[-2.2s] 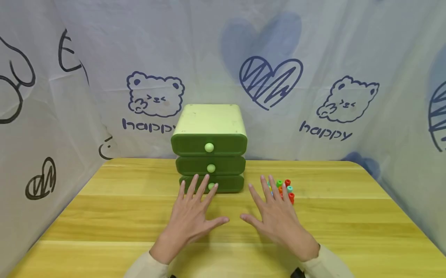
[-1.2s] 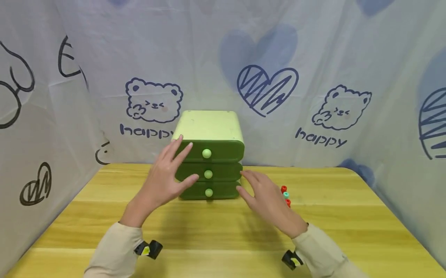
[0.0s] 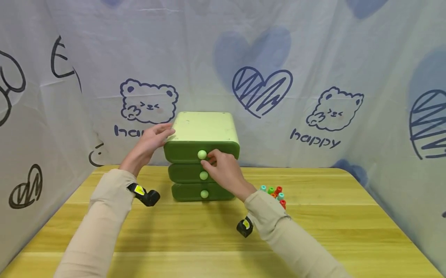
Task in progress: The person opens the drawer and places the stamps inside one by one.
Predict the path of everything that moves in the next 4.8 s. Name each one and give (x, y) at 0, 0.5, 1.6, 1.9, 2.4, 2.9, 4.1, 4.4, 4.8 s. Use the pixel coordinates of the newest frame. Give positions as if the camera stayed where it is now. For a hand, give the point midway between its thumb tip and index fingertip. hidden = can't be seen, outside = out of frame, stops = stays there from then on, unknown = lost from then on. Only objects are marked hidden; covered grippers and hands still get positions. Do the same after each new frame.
green drawer with round knob: (202, 152) (202, 152) (202, 154) (202, 158) (202, 161) (201, 164) (199, 176) (199, 179) (200, 183)
right hand: (203, 159) (201, 159) (203, 163) (202, 167) (204, 172) (203, 177) (201, 194) (201, 198) (201, 204)

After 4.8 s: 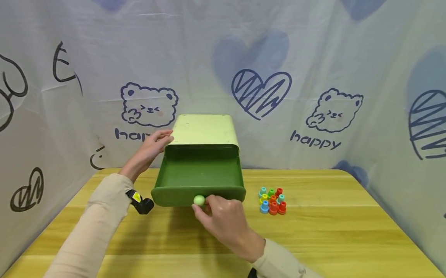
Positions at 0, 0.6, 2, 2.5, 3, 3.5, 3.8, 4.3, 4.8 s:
red stamp: (282, 208) (282, 208) (282, 208) (282, 208) (283, 210) (286, 205) (285, 194) (268, 177) (255, 159)
right hand: (201, 206) (235, 186) (279, 196) (277, 201) (277, 206) (280, 200) (278, 189) (264, 174) (250, 158)

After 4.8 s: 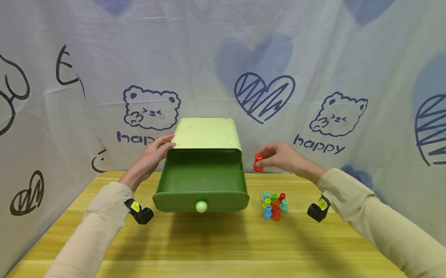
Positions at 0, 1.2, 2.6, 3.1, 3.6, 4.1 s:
red stamp: (259, 163) (202, 168) (195, 176) stops
right hand: (254, 162) (200, 167) (193, 172) (206, 164) (237, 143) (259, 165)

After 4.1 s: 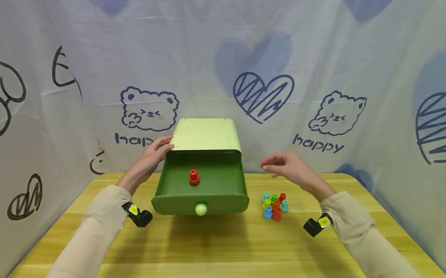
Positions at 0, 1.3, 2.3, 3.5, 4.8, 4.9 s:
orange-red stamp: (277, 215) (277, 215) (278, 216) (274, 196) (257, 165) (256, 164)
right hand: (259, 166) (274, 202) (272, 211) (268, 191) (253, 163) (251, 162)

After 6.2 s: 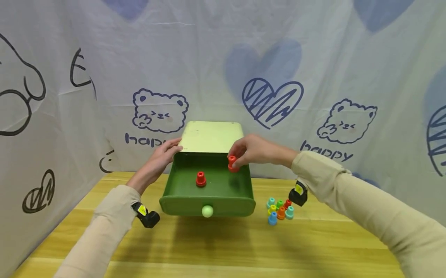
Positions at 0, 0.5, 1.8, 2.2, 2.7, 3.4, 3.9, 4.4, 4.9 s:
orange-red stamp: (233, 164) (218, 174) (216, 179) stops
right hand: (229, 162) (217, 171) (218, 172) (233, 161) (259, 166) (266, 193) (270, 205) (270, 213) (268, 218)

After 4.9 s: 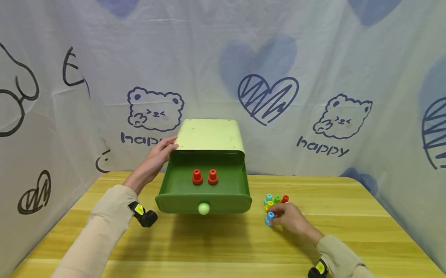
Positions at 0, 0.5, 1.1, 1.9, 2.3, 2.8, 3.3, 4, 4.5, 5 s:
blue stamp: (270, 219) (268, 219) (269, 212) (271, 193) (269, 185) (260, 176) (257, 169) (243, 165) (232, 170) (230, 173)
right hand: (265, 214) (264, 213) (264, 205) (265, 189) (262, 183) (255, 174) (252, 168) (239, 164) (229, 167) (228, 170)

